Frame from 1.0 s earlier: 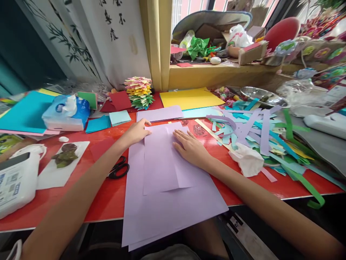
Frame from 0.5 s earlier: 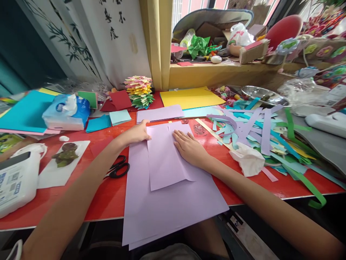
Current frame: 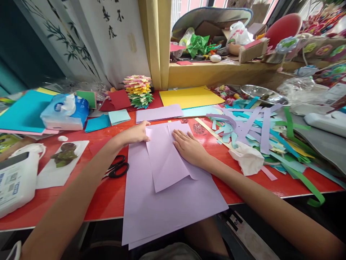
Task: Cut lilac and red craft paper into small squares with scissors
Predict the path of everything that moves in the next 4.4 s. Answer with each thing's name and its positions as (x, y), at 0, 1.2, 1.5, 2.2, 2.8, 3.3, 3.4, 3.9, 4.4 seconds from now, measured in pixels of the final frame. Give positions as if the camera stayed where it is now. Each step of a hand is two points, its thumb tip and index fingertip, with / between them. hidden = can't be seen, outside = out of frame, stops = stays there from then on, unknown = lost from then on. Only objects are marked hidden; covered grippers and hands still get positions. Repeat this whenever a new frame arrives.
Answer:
lilac paper strip: (165, 157) (161, 151) (154, 147) (153, 149) (153, 150) (146, 154) (144, 155) (140, 150) (149, 167)
lilac paper strip: (188, 163) (188, 163) (188, 163) (188, 163) (188, 163) (188, 163) (188, 163) (188, 163) (179, 141)
left hand: (151, 139)/(151, 125) (152, 142)/(149, 120) (150, 138)/(141, 119) (149, 148)/(138, 128) (143, 156)/(141, 137) (137, 160)/(133, 141) (136, 161)/(132, 142) (127, 158)/(127, 143) (143, 166)/(144, 159)
right hand: (174, 142)/(172, 133) (175, 143)/(173, 133) (173, 149)/(173, 135) (171, 153)/(173, 137) (171, 154)/(172, 138) unknown

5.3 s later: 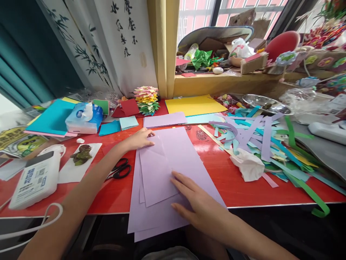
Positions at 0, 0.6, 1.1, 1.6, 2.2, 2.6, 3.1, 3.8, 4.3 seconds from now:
lilac paper strip: (155, 168) (168, 131) (163, 119) hidden hidden hidden hidden hidden hidden
lilac paper strip: (158, 170) (169, 132) (164, 120) hidden hidden hidden hidden hidden hidden
stack of lilac paper strips: (164, 120) (164, 120) (164, 123) (165, 121) (165, 112) (166, 112) stops
left hand: (155, 143)/(155, 136) (152, 115)/(150, 112) unknown
right hand: (174, 206)/(169, 179) (194, 155)/(201, 129) (182, 117)/(185, 115) (179, 116)/(179, 115) (182, 114)/(181, 111) (184, 111)/(184, 106) (183, 114)/(181, 109) (181, 115)/(179, 112) (183, 116)/(181, 113)

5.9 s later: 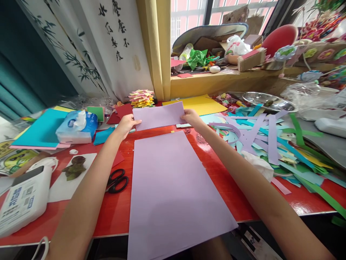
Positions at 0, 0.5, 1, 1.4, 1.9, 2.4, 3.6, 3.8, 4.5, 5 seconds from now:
stack of lilac paper strips: (159, 116) (160, 125) stops
large lilac paper sheet: (172, 187) (172, 187) (172, 187) (169, 180) (169, 181) (168, 178) (178, 176) (178, 175) stops
left hand: (145, 122)/(143, 118) (145, 128)/(144, 124) (153, 140)/(154, 136) outside/(163, 215) outside/(164, 224) (132, 239)/(149, 229) (187, 153)/(186, 156) (187, 152)/(186, 154) stops
right hand: (181, 118)/(178, 116) (182, 122)/(180, 118) (179, 111)/(179, 106) (198, 234)/(191, 210) (216, 240)/(200, 222) (231, 230)/(208, 222) (226, 237)/(220, 215) (226, 240)/(220, 218) (224, 234)/(219, 216) (230, 237)/(221, 218)

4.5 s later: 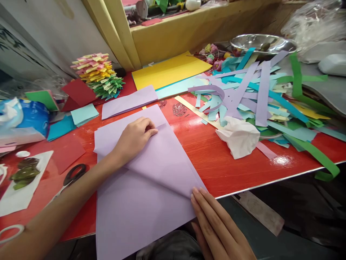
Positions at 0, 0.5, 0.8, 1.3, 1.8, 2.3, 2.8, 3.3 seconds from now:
large lilac paper sheet: (154, 155) (154, 156) (154, 156) (154, 156) (154, 155) (146, 147) (147, 152) (150, 155)
left hand: (156, 130)/(155, 132) (156, 130)/(155, 132) (156, 130)/(154, 132) (157, 130)/(154, 132) (156, 130)/(154, 132) (196, 197)/(212, 177) (174, 198)/(185, 166) (139, 158)/(146, 138)
right hand: (194, 218)/(189, 200) (199, 221)/(191, 202) (200, 218)/(190, 201) (201, 219)/(190, 202) (202, 221)/(190, 202) (203, 225)/(191, 208) (200, 223)/(190, 204) (203, 227)/(190, 206)

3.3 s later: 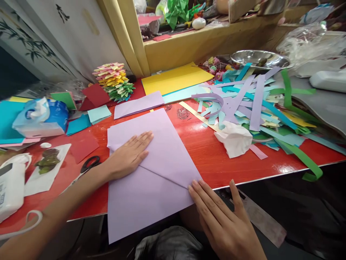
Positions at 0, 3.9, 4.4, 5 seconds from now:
large lilac paper sheet: (156, 152) (157, 152) (154, 158) (142, 180)
black-handled scissors: (86, 168) hidden hidden (189, 185)
left hand: (147, 152)/(153, 136) (131, 147)/(131, 137) (140, 142)/(128, 130) (145, 166)/(152, 144)

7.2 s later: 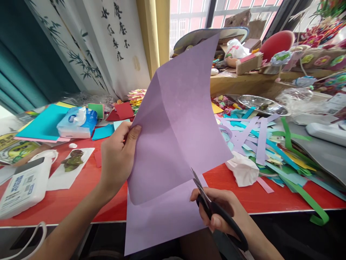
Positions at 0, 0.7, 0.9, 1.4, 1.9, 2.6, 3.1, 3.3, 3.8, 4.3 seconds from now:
large lilac paper sheet: (173, 129) (170, 126) (170, 127) (176, 132) (176, 136) (174, 138) (162, 132) (166, 133) (164, 136) (161, 140)
black-handled scissors: (207, 201) (203, 200) (204, 199) (202, 198) (202, 201) (200, 195) (216, 213) (210, 191) (198, 185) (209, 200)
left hand: (140, 127)/(139, 137) (139, 127)/(139, 136) (138, 127)/(139, 137) (141, 130)/(141, 141) (141, 134)/(139, 147) (141, 134)/(137, 149) (133, 129)/(133, 138) (134, 130)/(134, 139) (137, 131)/(134, 143) (134, 132)/(133, 142)
right hand: (210, 219)/(190, 202) (203, 214)/(191, 204) (201, 212)/(190, 202) (197, 209)/(188, 199) (190, 212)/(190, 203) (190, 206)/(194, 208) (216, 237)/(194, 207) (213, 210)/(192, 194) (197, 189)/(188, 200) (214, 212)/(193, 205)

